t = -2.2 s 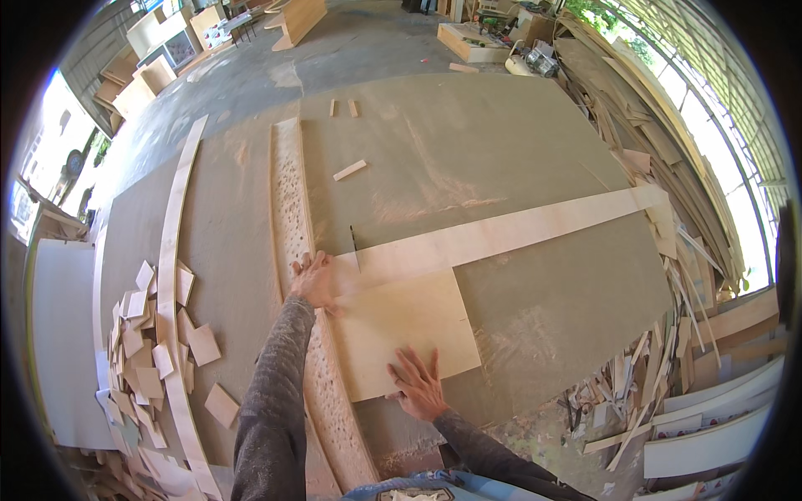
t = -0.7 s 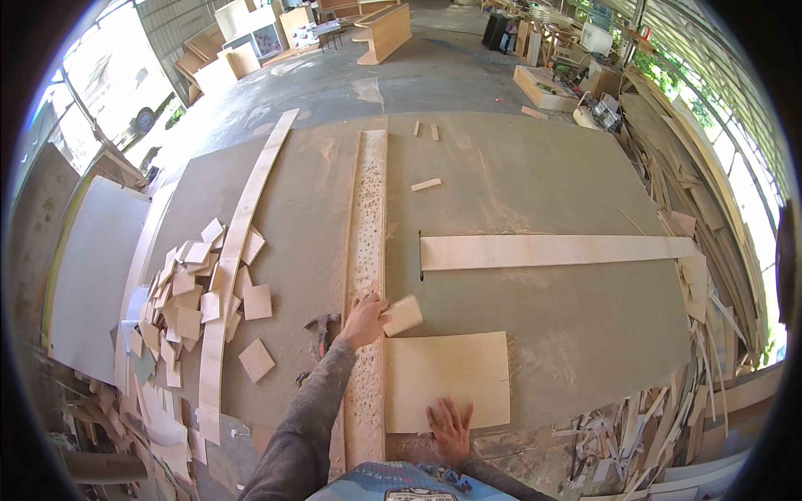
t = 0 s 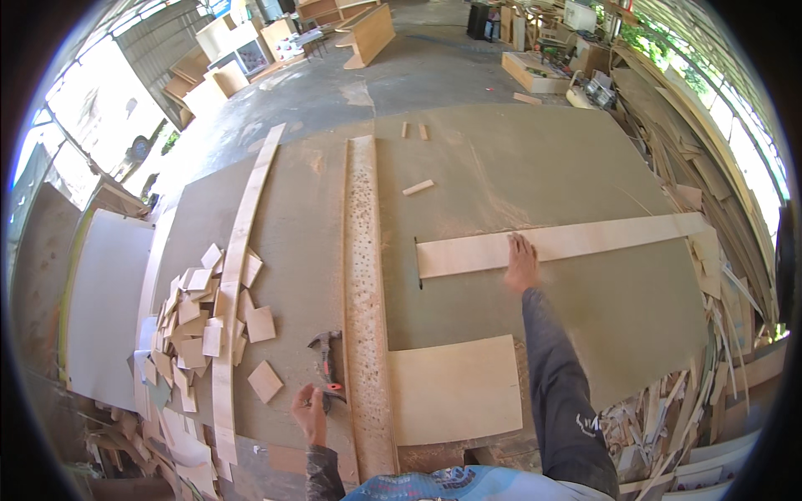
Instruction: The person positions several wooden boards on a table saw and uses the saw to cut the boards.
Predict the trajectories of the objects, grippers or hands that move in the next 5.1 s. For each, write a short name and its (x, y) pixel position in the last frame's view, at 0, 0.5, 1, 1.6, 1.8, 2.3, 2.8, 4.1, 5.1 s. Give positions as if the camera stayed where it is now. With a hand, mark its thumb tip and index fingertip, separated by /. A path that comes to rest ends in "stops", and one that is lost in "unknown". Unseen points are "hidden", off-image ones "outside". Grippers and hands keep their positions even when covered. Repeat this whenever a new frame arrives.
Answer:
long plywood strip: (570, 240) (572, 268) (554, 293) (557, 298) (555, 305) (558, 305) (563, 306) (564, 305) (556, 265)
rectangular plywood push board: (455, 390) (455, 390) (453, 389) (457, 390) (456, 392) (455, 390) (456, 391) (454, 389) (450, 352)
left hand: (314, 389)/(311, 385) (346, 402)/(342, 393) (424, 399)/(415, 360) (425, 400)/(406, 348) (423, 401)/(404, 349) (417, 393)/(399, 344) (396, 367)/(397, 311) (395, 370)/(396, 308) (388, 336)/(391, 277)
right hand: (514, 266)/(513, 239) (548, 298)/(533, 263) (515, 327)/(496, 290) (517, 323)/(499, 300) (507, 324)/(494, 306) (498, 317)/(490, 301) (500, 319)/(494, 299) (443, 444)/(449, 419) (438, 409)/(441, 385)

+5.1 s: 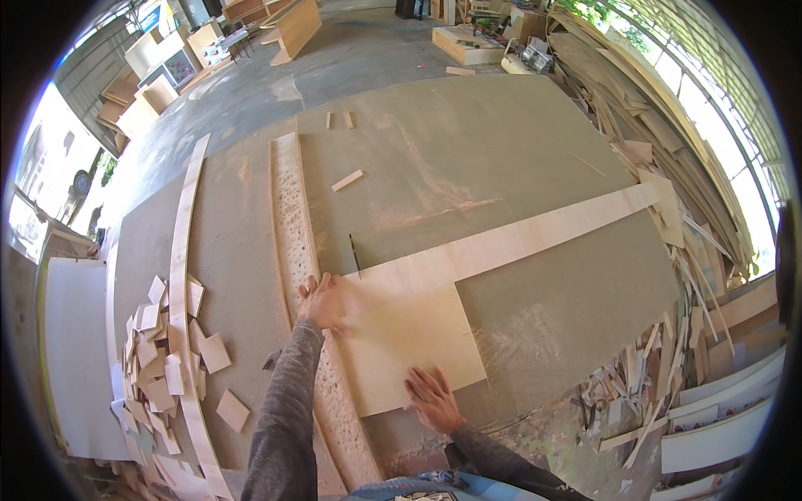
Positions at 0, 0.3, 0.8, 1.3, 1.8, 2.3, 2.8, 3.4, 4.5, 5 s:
long plywood strip: (508, 243) (509, 231) (510, 215) (520, 215) (520, 215) (520, 215) (513, 214) (513, 273) (511, 281) (524, 281)
rectangular plywood push board: (410, 348) (408, 337) (401, 323) (410, 339) (426, 386) (421, 390) (421, 390) (421, 390) (421, 385) (424, 382)
small plywood square: hidden hidden (342, 268) (349, 284) (355, 322) (157, 337) stops
left hand: (343, 341)/(336, 278) (341, 328)/(335, 269) (335, 311)/(327, 251) (342, 328)/(335, 267) (340, 333)/(334, 331) (240, 376)/(240, 375) (321, 404)/(314, 396) (360, 378)/(347, 365) (394, 390)/(364, 353) (367, 367)/(353, 311)
right hand: (410, 407)/(407, 382) (406, 395)/(402, 370) (399, 381)/(395, 354) (406, 397)/(405, 373) (426, 435)/(426, 415) (447, 375)/(446, 359) (480, 238)/(468, 208) (489, 305)/(471, 270) (470, 307)/(456, 288) (468, 303)/(455, 283)

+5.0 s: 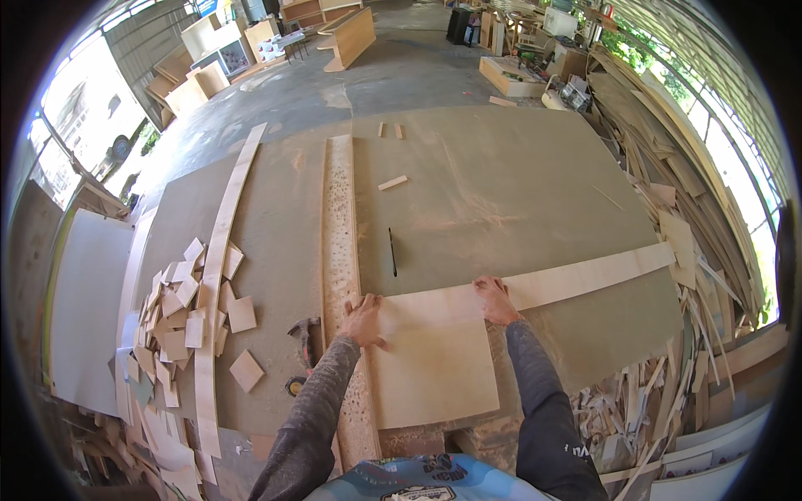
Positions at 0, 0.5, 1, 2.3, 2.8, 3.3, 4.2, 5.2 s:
long plywood strip: (536, 288) (535, 287) (533, 280) (523, 230) (528, 229) (528, 229) (522, 231) (518, 287)
rectangular plywood push board: (434, 373) (432, 373) (430, 369) (422, 312) (430, 352) (428, 376) stops
small plywood square: hidden hidden hidden (378, 257) (382, 294) (320, 295) (188, 295) (188, 295)
left hand: (383, 351)/(380, 297) (383, 354)/(375, 299) (381, 349)/(374, 295) (370, 295)/(369, 245) (375, 332)/(374, 282) (310, 303)/(308, 305) (433, 431)/(437, 400) (433, 428)/(437, 397)
right hand: (484, 308)/(475, 288) (427, 430)/(433, 404) (427, 422)/(431, 398) (419, 362)/(421, 335) (424, 403)/(429, 380) (429, 428)/(434, 406) (504, 253)/(494, 225) (489, 319)/(476, 288)

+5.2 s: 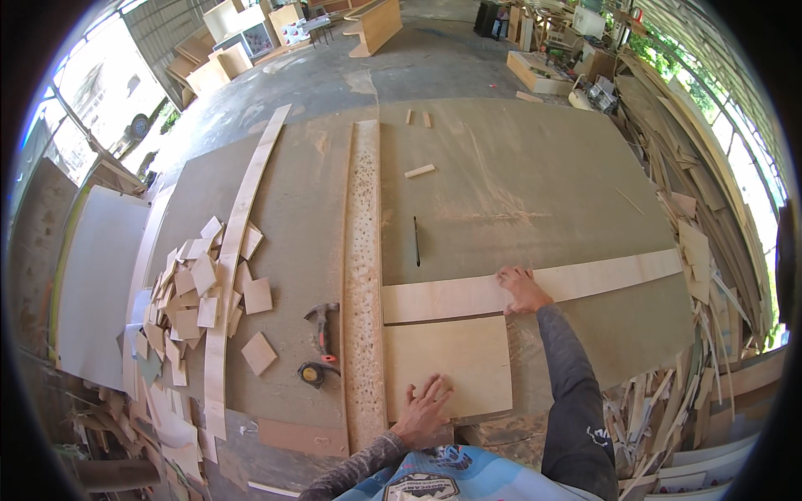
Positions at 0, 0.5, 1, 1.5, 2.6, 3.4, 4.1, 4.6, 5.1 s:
long plywood strip: (541, 286) (543, 290) (551, 290) (552, 291) (540, 249) (545, 227) stops
rectangular plywood push board: (447, 369) (448, 368) (448, 368) (448, 367) (443, 330) (441, 301) (448, 365) stops
small plywood square: hidden hidden hidden hidden hidden (398, 243) (403, 304) (239, 283) (206, 281)
left hand: (444, 422)/(451, 390) (444, 419)/(449, 387) (407, 339)/(401, 285) (405, 338)/(395, 287) (392, 306)/(393, 256) (389, 278)/(391, 235) (394, 316)/(396, 285) (242, 301)/(247, 301) (384, 365)/(381, 355)
right hand: (508, 315)/(498, 283) (507, 318)/(495, 292) (504, 312)/(495, 289) (437, 423)/(447, 395) (435, 384)/(441, 358) (431, 352)/(436, 327) (438, 416)/(441, 394) (442, 421)/(444, 401) (509, 258)/(506, 235)

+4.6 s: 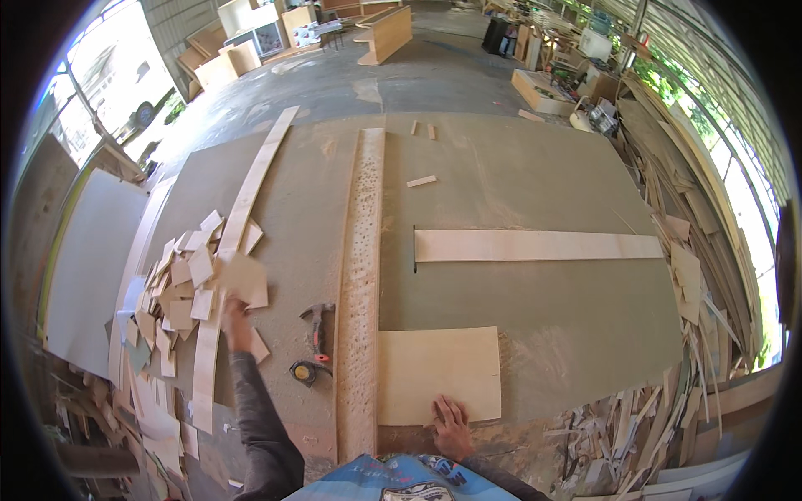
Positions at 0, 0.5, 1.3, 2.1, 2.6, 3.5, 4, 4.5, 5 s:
long plywood strip: (546, 245) (546, 245) (540, 292) (533, 306) (533, 307) (543, 306) (539, 294) (536, 269) (537, 252)
rectangular plywood push board: (440, 374) (443, 377) (441, 378) (439, 377) (440, 379) (443, 377) (441, 368) (439, 344) (438, 323)
small plywood square: (242, 276) (210, 269) stops
left hand: (244, 294)/(248, 294) (380, 367)/(378, 357) (408, 395)/(403, 366) (406, 400)/(400, 364) (400, 377)/(398, 343) (397, 352)/(395, 297) (387, 339)/(393, 293) (384, 313)/(392, 269) (384, 292)/(391, 249)
right hand: (432, 427)/(436, 407) (507, 273)/(506, 250) (516, 318)/(506, 281) (505, 333)/(487, 302) (504, 333)/(484, 307) (429, 429)/(439, 405) (428, 419)/(435, 397) (426, 394)/(433, 371) (427, 370)/(432, 348)

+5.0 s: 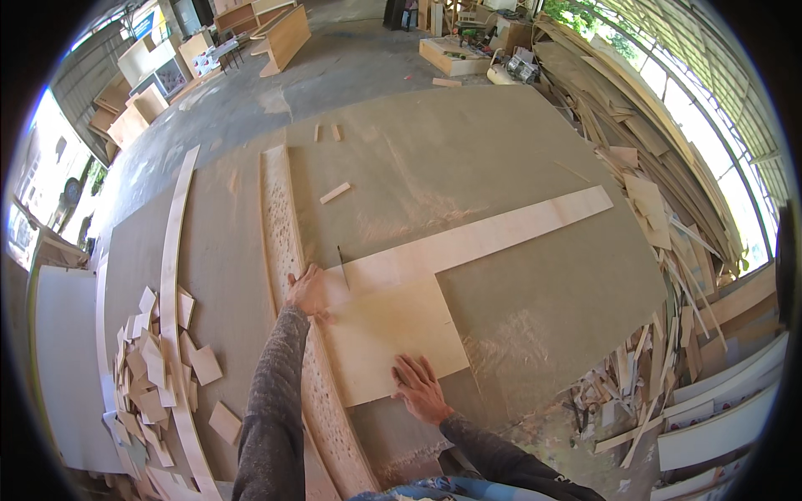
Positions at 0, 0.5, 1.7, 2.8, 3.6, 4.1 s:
long plywood strip: (476, 239) (488, 231) (479, 231) (504, 264) (482, 307) (495, 305)
rectangular plywood push board: (392, 339) (392, 327) (419, 398) stops
small plywood square: hidden (336, 274) (158, 371) (150, 379) stops
left hand: (327, 324)/(320, 275) (323, 311)/(315, 263) (179, 390)/(177, 387) (413, 440)/(403, 414) (409, 437)/(401, 410) (369, 386)/(346, 334)
right hand: (397, 393)/(393, 370) (390, 382)/(387, 359) (423, 452)/(422, 432) (499, 288)/(481, 252) (467, 332)/(441, 302) (464, 326)/(439, 304)

